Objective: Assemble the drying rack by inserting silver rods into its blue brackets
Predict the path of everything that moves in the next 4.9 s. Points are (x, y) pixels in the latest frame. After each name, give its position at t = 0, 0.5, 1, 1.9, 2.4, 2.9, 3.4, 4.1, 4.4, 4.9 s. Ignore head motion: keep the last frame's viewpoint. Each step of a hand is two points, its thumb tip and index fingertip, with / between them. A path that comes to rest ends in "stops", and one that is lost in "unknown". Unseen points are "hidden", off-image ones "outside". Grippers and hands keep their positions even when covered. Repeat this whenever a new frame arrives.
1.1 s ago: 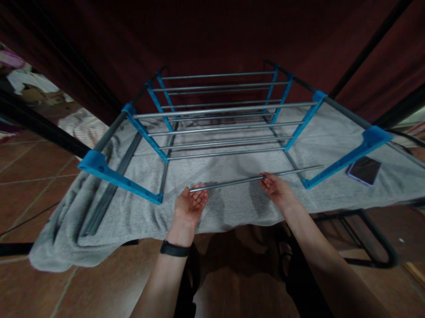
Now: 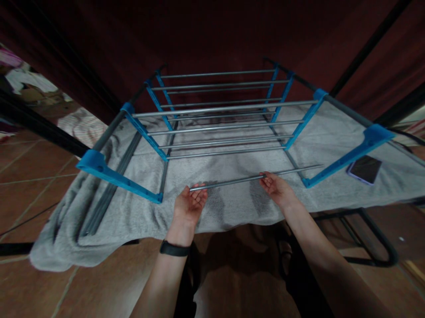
silver metal rod: (256, 178) (256, 177) (255, 177) (256, 177) (257, 176) (254, 176) (246, 178) (236, 178) (232, 177) (226, 176)
left hand: (189, 189)/(196, 186) (190, 189)/(196, 185) (189, 190)/(196, 186) (190, 189)/(196, 186) (190, 190)/(196, 186) (183, 187)/(187, 185) (201, 188)/(200, 185) (200, 187)/(196, 182) (194, 184)/(192, 183) (194, 182)/(189, 179)
right hand: (265, 175)/(268, 173) (265, 175)/(268, 173) (266, 176)/(267, 173) (266, 176)/(267, 173) (266, 175)/(268, 172) (268, 174)/(271, 171) (263, 173)/(266, 172) (266, 172)/(269, 172) (270, 171)/(272, 170) (272, 171)/(277, 170)

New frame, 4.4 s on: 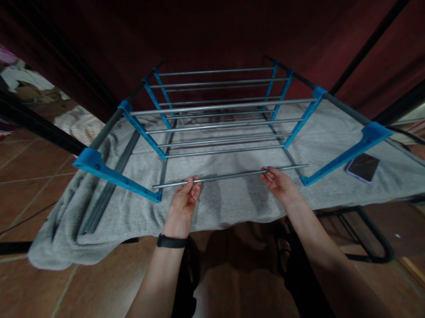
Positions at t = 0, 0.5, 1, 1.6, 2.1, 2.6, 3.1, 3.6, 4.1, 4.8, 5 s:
silver metal rod: (230, 176) (225, 174) (220, 176) (216, 174) (221, 175) (229, 177) (229, 178) (220, 179) (219, 180) (203, 174) (204, 173)
left hand: (193, 182)/(191, 181) (193, 180)/(187, 178) (197, 180)/(192, 178) (182, 175)/(184, 176) (186, 178)/(187, 177) (193, 183)/(193, 181) (192, 184)/(193, 181) (185, 182)/(185, 179) (189, 181)/(188, 178) (214, 177)/(212, 180) (219, 185)/(215, 182)
right hand: (268, 170)/(271, 168) (271, 169)/(275, 169) (269, 171)/(272, 169) (285, 168)/(280, 167) (292, 168)/(289, 166) (297, 168)/(293, 167) (297, 168)/(293, 166) (281, 172)/(281, 171) (278, 178)/(281, 174) (277, 180)/(277, 178) (276, 181)/(277, 178)

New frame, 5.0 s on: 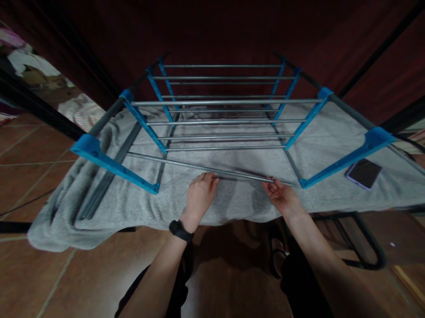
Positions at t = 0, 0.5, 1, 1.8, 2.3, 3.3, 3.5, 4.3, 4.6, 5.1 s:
silver metal rod: (203, 168) (204, 175) (211, 179) (222, 183) (235, 188) (233, 192) (230, 193) (217, 194) (214, 192) (221, 188)
left hand: (216, 181)/(213, 178) (215, 183)/(224, 175) (218, 186)/(226, 180) (218, 188)/(226, 184) (220, 191)/(228, 188) (222, 197)/(226, 195) (220, 198)/(224, 194) (208, 200)/(211, 198) (207, 197)/(210, 196) (207, 194)/(210, 192)
right hand: (274, 181)/(275, 178) (275, 182)/(275, 179) (279, 183)/(279, 180) (287, 185)/(288, 183) (297, 185)/(296, 184) (297, 185)/(294, 184) (295, 186)/(291, 184) (278, 184)/(278, 182) (272, 182)/(274, 178) (278, 177)/(279, 175)

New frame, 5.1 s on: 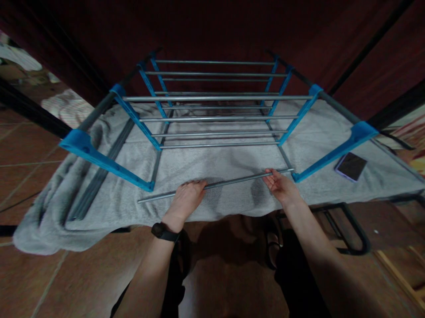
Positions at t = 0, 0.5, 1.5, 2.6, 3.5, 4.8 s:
silver metal rod: (216, 185) (221, 180) (233, 175) (224, 175) (213, 174) (219, 176)
left hand: (203, 190)/(206, 189) (191, 188)/(191, 186) (173, 182)/(170, 178) (167, 173)/(164, 171) (187, 173)/(186, 170) (196, 176)/(194, 172)
right hand: (272, 172)/(273, 170) (275, 172)/(276, 169) (287, 170)/(288, 168) (282, 172)/(283, 169) (269, 176)/(270, 173) (276, 177)/(278, 174)

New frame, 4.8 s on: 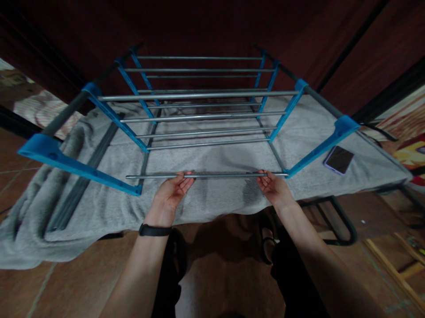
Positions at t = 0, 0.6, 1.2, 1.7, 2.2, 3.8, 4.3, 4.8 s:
left hand: (184, 177)/(182, 173) (183, 179)/(182, 176) (184, 181)/(182, 177) (185, 183)/(182, 179) (185, 182)/(182, 178) (191, 179)/(190, 178) (193, 179)/(190, 177) (191, 182)/(191, 178)
right hand: (266, 174)/(267, 172) (267, 175)/(268, 173) (267, 175)/(267, 173) (267, 175)/(266, 172) (267, 174)/(268, 172) (294, 172)/(296, 175) (294, 172)/(295, 174) (289, 176)/(290, 182)

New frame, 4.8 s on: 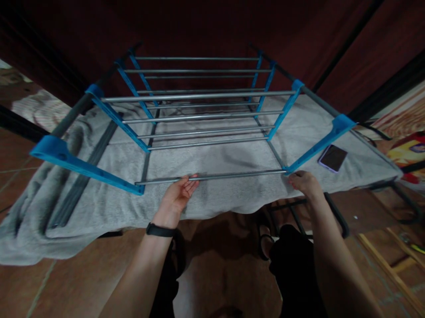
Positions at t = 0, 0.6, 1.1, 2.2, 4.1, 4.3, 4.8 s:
left hand: (189, 180)/(189, 176) (190, 182)/(191, 182) (143, 199)/(128, 206) (137, 197)/(139, 190) unknown
right hand: (284, 173)/(285, 179) (244, 181)/(236, 175) (245, 179)/(238, 176) (247, 182)/(236, 178) (302, 169)/(303, 167) (293, 173)/(291, 171) (293, 173)/(294, 170)

